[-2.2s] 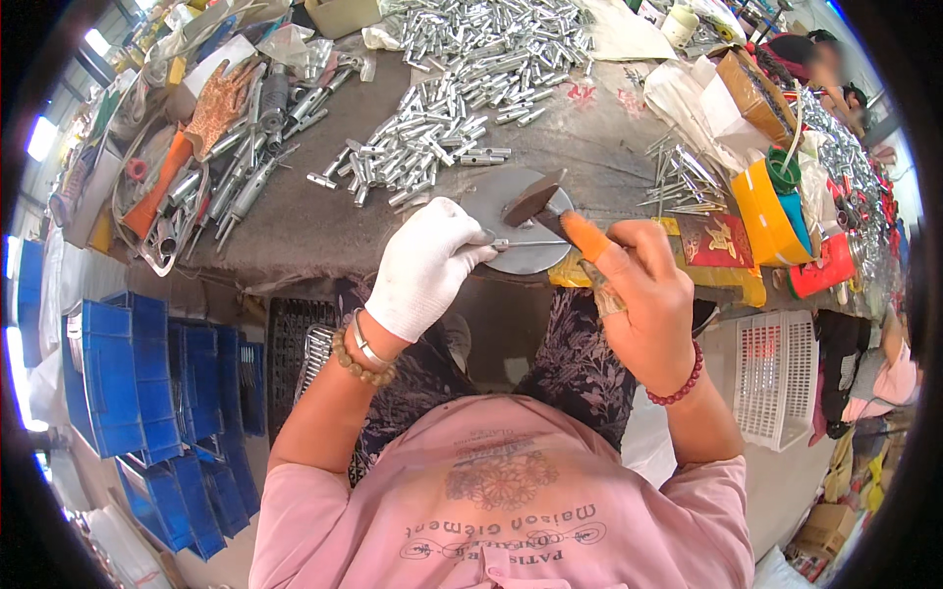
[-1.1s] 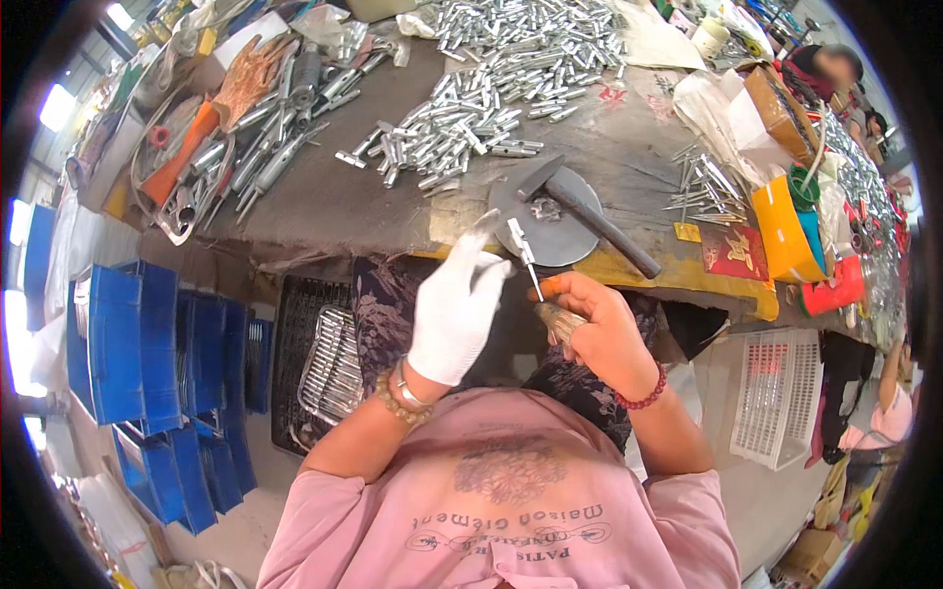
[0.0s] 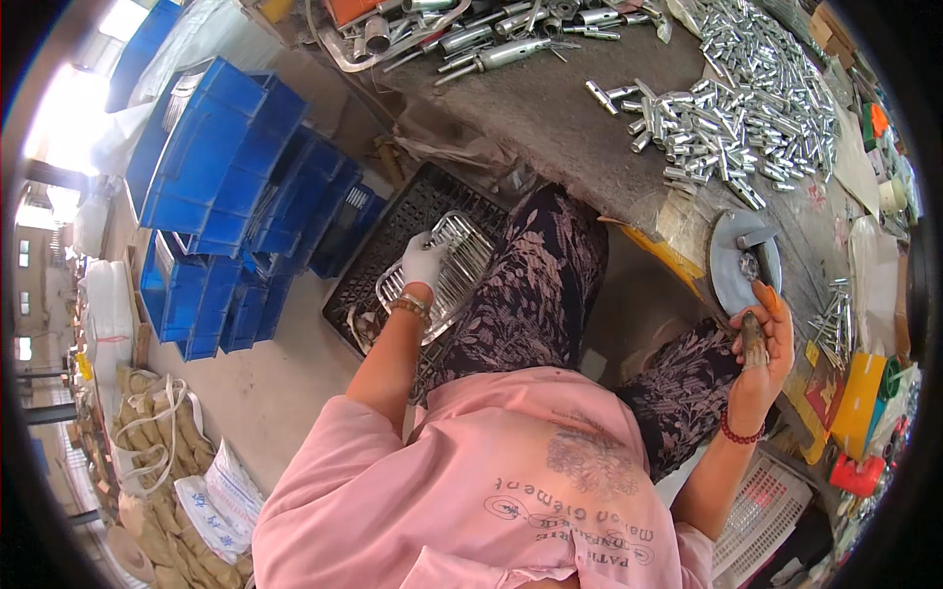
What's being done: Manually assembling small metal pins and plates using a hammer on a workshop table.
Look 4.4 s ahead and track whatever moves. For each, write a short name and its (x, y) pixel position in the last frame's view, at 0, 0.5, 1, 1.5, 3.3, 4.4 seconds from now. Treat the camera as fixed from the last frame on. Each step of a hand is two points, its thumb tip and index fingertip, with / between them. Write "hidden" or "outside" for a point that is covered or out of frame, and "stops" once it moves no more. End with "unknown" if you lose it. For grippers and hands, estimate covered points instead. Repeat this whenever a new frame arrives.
silver cylindrical metal pin: hidden hidden hidden (570, 100) (713, 270) (714, 273)
left hand: (445, 243)/(431, 233) (455, 236)/(436, 225) (533, 105)/(534, 83) (560, 104)/(573, 89) (704, 271)/(713, 260) (704, 275)/(714, 264)
right hand: (752, 324)/(759, 285) (752, 324)/(759, 288) (732, 328)/(739, 299) (787, 370)/(796, 356) (744, 315)/(744, 306) (811, 273)/(818, 268)

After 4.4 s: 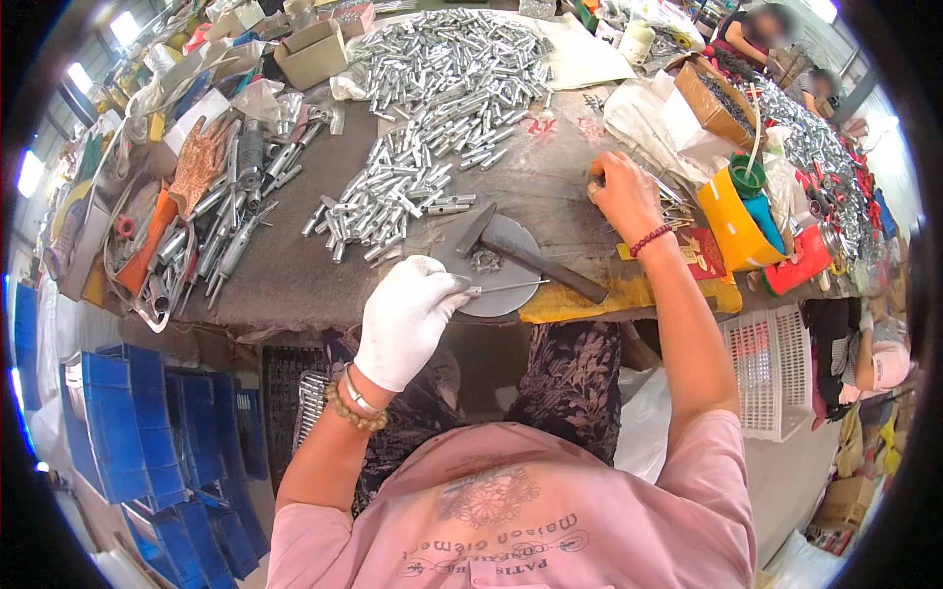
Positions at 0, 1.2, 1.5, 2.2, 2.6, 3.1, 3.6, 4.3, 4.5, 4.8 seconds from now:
silver cylindrical metal pin: (466, 292) (470, 291) (468, 291) (470, 291) (469, 291) (465, 293) (467, 291) (363, 324) (300, 377) (317, 400)
thin flat metal strip: (510, 287) hidden hidden (511, 294) (517, 295) (507, 289) (495, 329) (399, 372) (326, 384) hidden
left hand: (459, 300)/(459, 286) (460, 302)/(461, 289) (458, 299)/(457, 287) (463, 301)/(461, 285) (460, 300)/(458, 285) (459, 301)/(456, 291) (447, 317)/(445, 280) (377, 347)/(338, 311) (309, 384)/(285, 375) (327, 402)/(307, 400)
right hand: (593, 187)/(597, 176) (497, 284)/(469, 232) (498, 286)/(476, 239) (541, 274)/(522, 234) (574, 306)/(550, 262) (561, 298)/(534, 254) (514, 357)/(509, 334) (517, 333)/(498, 294) (536, 302)/(517, 266) (533, 303)/(516, 269)

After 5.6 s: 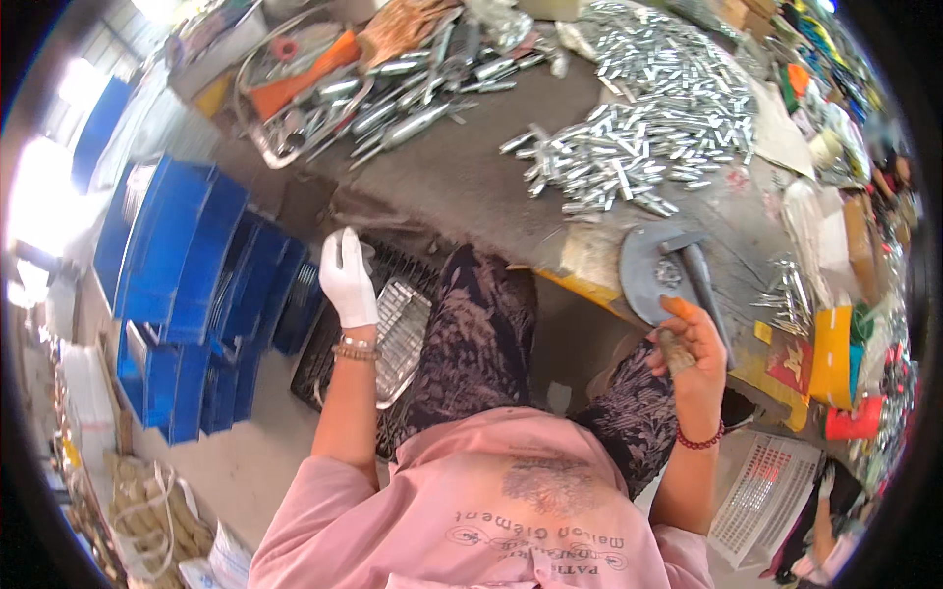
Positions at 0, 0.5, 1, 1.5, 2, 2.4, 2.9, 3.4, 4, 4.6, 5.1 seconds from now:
silver cylindrical metal pin: hidden hidden (604, 249) (626, 277) (628, 287) stops
thin flat metal strip: hidden hidden hidden (731, 298) (660, 308) (659, 305) (655, 302) (664, 307) stops
left hand: (353, 233)/(358, 228) (560, 207)/(563, 170) (609, 263)/(614, 234) (620, 289)/(623, 269) (620, 294)/(625, 278) stops
right hand: (660, 337)/(663, 301) (658, 376)/(663, 345) (754, 313)/(755, 301) (737, 306)/(757, 282) (684, 333)/(679, 320) (681, 331)/(682, 319) (677, 326)/(675, 320) (759, 261)/(760, 249) (698, 273)/(699, 260) (665, 301)/(660, 287) (706, 314)/(713, 272)

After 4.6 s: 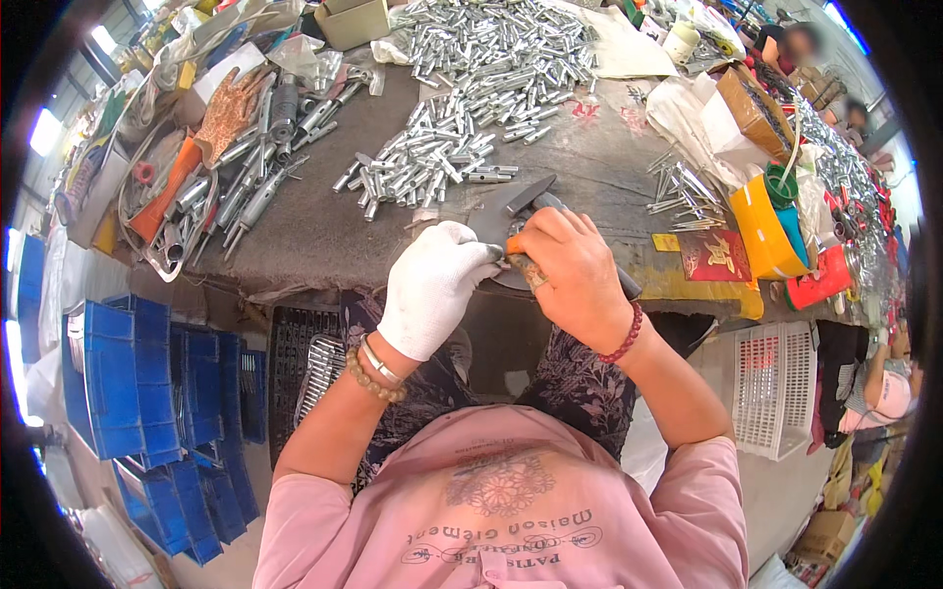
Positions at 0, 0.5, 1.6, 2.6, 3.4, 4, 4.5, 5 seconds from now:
dark-handled hammer: (548, 205) (569, 221) stops
silver cylindrical metal pin: (495, 259) (496, 261) (495, 270) (315, 315) (326, 366) hidden hidden hidden
thin flat metal strip: (542, 264) (543, 264) (526, 291) (355, 347) hidden hidden hidden hidden
left hand: (486, 274)/(489, 255) (487, 268)/(489, 256) (480, 273)/(491, 247) (322, 325)/(297, 304) (337, 363)/(319, 362) (252, 298)/(250, 286) (345, 181)/(312, 148) (353, 181)/(319, 150)
right hand: (534, 261)/(521, 250) (592, 253)/(578, 210) (551, 316)/(551, 291) (577, 272)/(564, 239) (578, 271)/(572, 238) (548, 295)/(536, 266) (629, 231)/(675, 187) (643, 226)/(678, 190)

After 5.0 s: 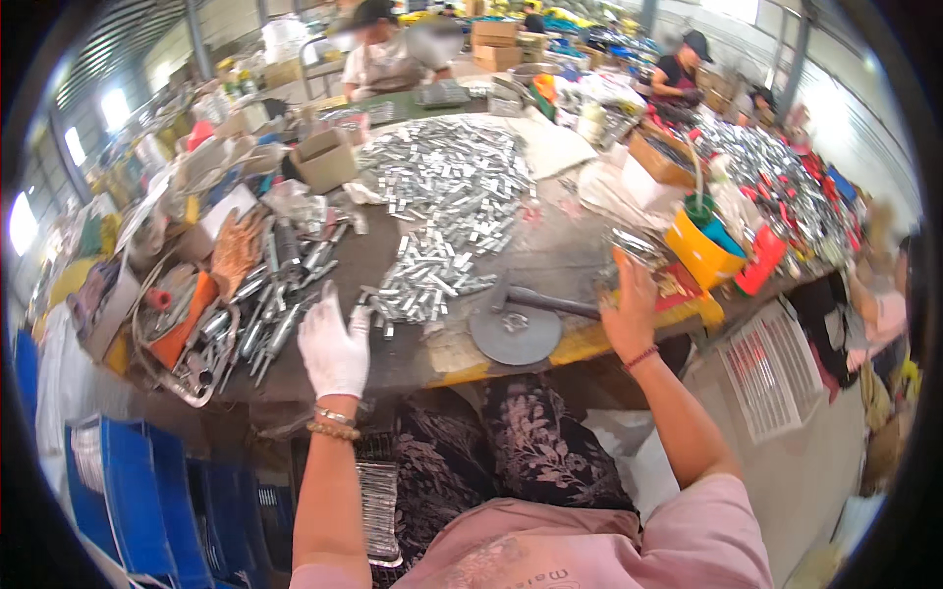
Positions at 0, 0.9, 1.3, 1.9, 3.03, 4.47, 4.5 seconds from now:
left hand: (363, 310)/(328, 286) (319, 311)/(289, 293) (304, 304)/(279, 296) (292, 320)/(276, 314) (308, 333)/(297, 325) (296, 324)/(277, 316) (301, 324)/(283, 317)
right hand: (602, 291)/(620, 253) (575, 315)/(593, 268) (572, 313)/(588, 258) (630, 243)/(623, 229) (608, 256)/(609, 245) (614, 300)/(617, 282) (617, 302)/(621, 283)

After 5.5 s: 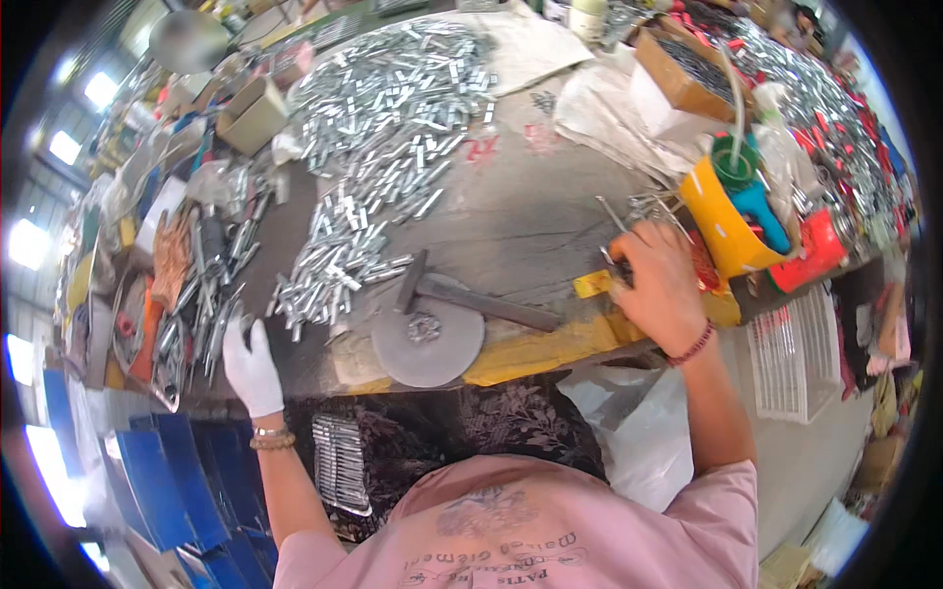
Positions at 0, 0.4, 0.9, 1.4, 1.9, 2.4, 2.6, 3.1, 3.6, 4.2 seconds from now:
green cup with white tube: (732, 162) (732, 162) (732, 162) (736, 158) (777, 147) (776, 184) (786, 193) (779, 192) (750, 155) (724, 165)
right hand: (619, 280)/(618, 256) (629, 283)/(623, 237) (648, 182)/(657, 123) (692, 180)/(706, 159) (759, 146)/(788, 123) (775, 177)/(805, 161) (781, 184)/(815, 169) (779, 187)/(797, 182) (758, 146)/(779, 139) (739, 171)/(752, 150)

